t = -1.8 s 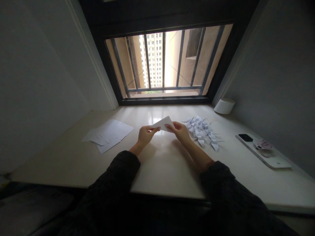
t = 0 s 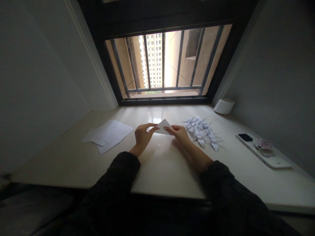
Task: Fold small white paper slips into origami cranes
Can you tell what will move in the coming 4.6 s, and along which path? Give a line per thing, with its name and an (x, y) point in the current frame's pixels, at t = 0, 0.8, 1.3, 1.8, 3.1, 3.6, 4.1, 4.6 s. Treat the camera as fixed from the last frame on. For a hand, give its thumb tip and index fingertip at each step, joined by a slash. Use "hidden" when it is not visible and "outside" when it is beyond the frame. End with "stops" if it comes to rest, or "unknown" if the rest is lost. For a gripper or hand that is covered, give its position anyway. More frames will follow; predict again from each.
small white creased paper slip: (162, 127) (163, 131) (162, 127) (163, 121) (162, 120) (163, 122) (161, 127) (160, 130)
left hand: (158, 127)/(157, 125) (158, 128)/(155, 128) (156, 126)/(154, 126) (156, 126)/(154, 126) (154, 122)/(152, 125) (158, 125)/(152, 120) (159, 126)/(156, 118) (159, 128)/(158, 122)
right hand: (165, 128)/(165, 129) (166, 126)/(164, 130) (164, 129)/(164, 130) (171, 123)/(170, 126) (169, 123)/(169, 127) (171, 122)/(173, 121) (168, 125)/(169, 120) (166, 127)/(165, 121)

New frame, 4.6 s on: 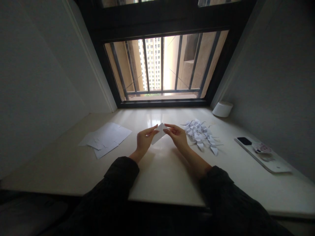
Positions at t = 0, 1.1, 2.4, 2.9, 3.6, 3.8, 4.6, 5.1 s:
small white creased paper slip: (159, 134) (161, 132) (159, 131) (160, 132) (162, 126) (161, 127) (160, 127) (159, 129)
left hand: (158, 132)/(157, 126) (158, 131)/(157, 126) (157, 129)/(155, 126) (156, 130)/(155, 126) (161, 131)/(160, 132) (161, 131)/(160, 132) (158, 131)/(157, 131) (157, 132)/(156, 131)
right hand: (165, 131)/(164, 125) (161, 133)/(160, 135) (162, 132)/(162, 134) (161, 135)/(162, 138) (165, 130)/(166, 134) (168, 128)/(168, 131) (174, 124)/(172, 129) (165, 132)/(165, 130)

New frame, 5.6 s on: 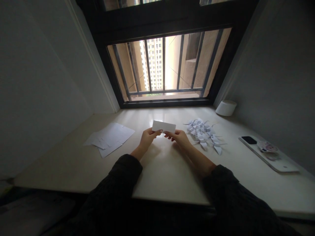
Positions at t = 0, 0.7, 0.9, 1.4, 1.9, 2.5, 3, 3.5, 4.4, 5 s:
small white creased paper slip: (164, 127) (163, 125) (163, 125) (163, 126) (162, 126) (162, 131) (163, 131) (161, 129) (162, 128) (158, 124)
left hand: (161, 131)/(161, 130) (161, 130)/(161, 132) (158, 128)/(159, 130) (156, 127)/(156, 128) (152, 125)/(152, 130) (153, 125)/(153, 130) (155, 126)/(154, 126) (162, 130)/(162, 131) (158, 129)/(158, 132) (152, 125)/(152, 127)
right hand: (165, 132)/(166, 135) (164, 132)/(164, 135) (164, 132)/(164, 136) (163, 132)/(164, 135) (163, 132)/(164, 136) (167, 128)/(164, 132) (166, 130)/(166, 132) (164, 132)/(165, 134) (173, 125)/(172, 128) (167, 131)/(165, 127)

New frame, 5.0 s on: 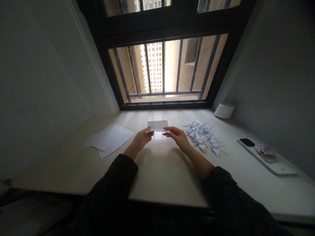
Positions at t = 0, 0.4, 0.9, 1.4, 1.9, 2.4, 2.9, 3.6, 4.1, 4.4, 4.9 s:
small white creased paper slip: (158, 126) (162, 125) (163, 124) (165, 126) (165, 126) (166, 126) (165, 126) (166, 125) (167, 125) (166, 124) (162, 125)
left hand: (151, 127)/(152, 129) (153, 126)/(154, 124) (155, 129)/(152, 123) (158, 130)/(157, 128) (158, 129)/(157, 129) (158, 129)/(158, 129) (158, 130)/(157, 130) (159, 129)/(158, 130) (160, 130)/(159, 130) (159, 129)/(158, 129) (156, 128)/(155, 128)
right hand: (167, 133)/(164, 129) (168, 129)/(168, 131) (170, 128)/(171, 131) (173, 127)/(176, 126) (173, 127)/(175, 126) (174, 126)/(175, 126) (173, 126)/(174, 125) (166, 132)/(165, 133) (167, 130)/(167, 132) (171, 129)/(170, 131) (172, 127)/(170, 130)

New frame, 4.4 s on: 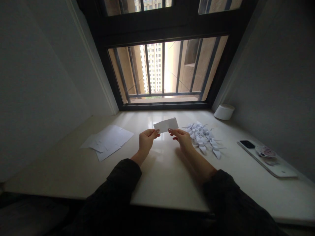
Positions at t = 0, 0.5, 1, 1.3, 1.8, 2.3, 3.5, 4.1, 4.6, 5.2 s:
small white creased paper slip: (166, 125) (163, 126) (162, 129) (162, 131) (163, 128) (161, 130) (159, 131) (158, 132) (158, 133) (156, 134)
left hand: (159, 130)/(158, 130) (156, 129)/(155, 129) (156, 130)/(155, 131) (154, 128)/(155, 128) (161, 135)/(161, 135) (154, 129)/(154, 129) (150, 128)/(148, 132) (149, 128)/(150, 130) (148, 128)/(148, 131) (147, 127)/(148, 132)
right hand: (171, 130)/(171, 132) (173, 128)/(170, 131) (167, 133)/(167, 133) (164, 138)/(164, 141) (163, 137)/(163, 140) (161, 139)/(160, 143) (159, 141)/(159, 144) (159, 142)/(160, 145) (159, 143)/(160, 146) (163, 136)/(162, 133)

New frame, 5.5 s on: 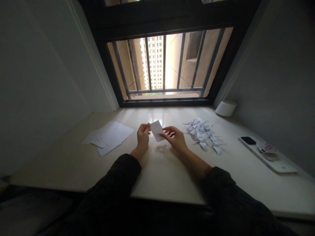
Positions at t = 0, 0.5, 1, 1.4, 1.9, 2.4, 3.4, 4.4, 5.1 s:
small white creased paper slip: (157, 130) (158, 131) (167, 130) (165, 132) (160, 126) (161, 129) (163, 132) (161, 128) (162, 129)
left hand: (150, 124)/(150, 129) (150, 124)/(150, 126) (161, 131)/(160, 127) (159, 127)/(160, 131) (154, 124)/(157, 127) (152, 124)/(154, 128) (155, 126)/(157, 130) (156, 129)/(156, 128) (158, 128)/(158, 129)
right hand: (161, 134)/(163, 129) (161, 135)/(164, 135) (171, 125)/(171, 127) (169, 127)/(168, 129) (168, 125)/(166, 131) (171, 125)/(169, 131) (171, 126)/(170, 130) (165, 130)/(164, 134) (162, 135)/(162, 136)

